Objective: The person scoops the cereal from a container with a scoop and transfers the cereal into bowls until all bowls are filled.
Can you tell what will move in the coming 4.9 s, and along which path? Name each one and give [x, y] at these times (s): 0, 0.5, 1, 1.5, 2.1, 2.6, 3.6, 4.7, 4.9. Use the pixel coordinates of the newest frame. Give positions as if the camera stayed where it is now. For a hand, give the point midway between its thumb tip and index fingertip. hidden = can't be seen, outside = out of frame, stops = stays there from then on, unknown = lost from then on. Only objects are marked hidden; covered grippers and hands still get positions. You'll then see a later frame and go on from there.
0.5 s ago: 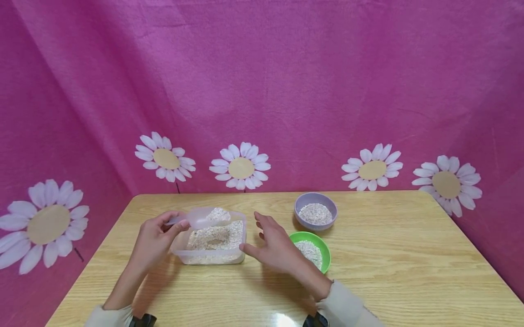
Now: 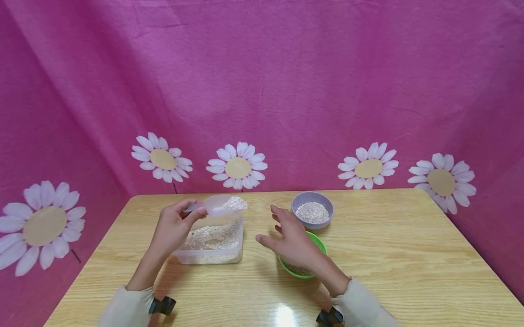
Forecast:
translucent plastic scoop: [219, 205] [249, 195] [270, 193] [288, 196] [289, 198] [295, 192] [281, 190] [202, 220] [195, 226]
left hand: [212, 206] [241, 194] [263, 192] [280, 194] [286, 195] [292, 188] [275, 187] [198, 219] [189, 225]
right hand: [267, 218] [291, 211] [313, 206] [324, 209] [323, 210] [322, 209] [324, 206] [256, 224] [249, 230]

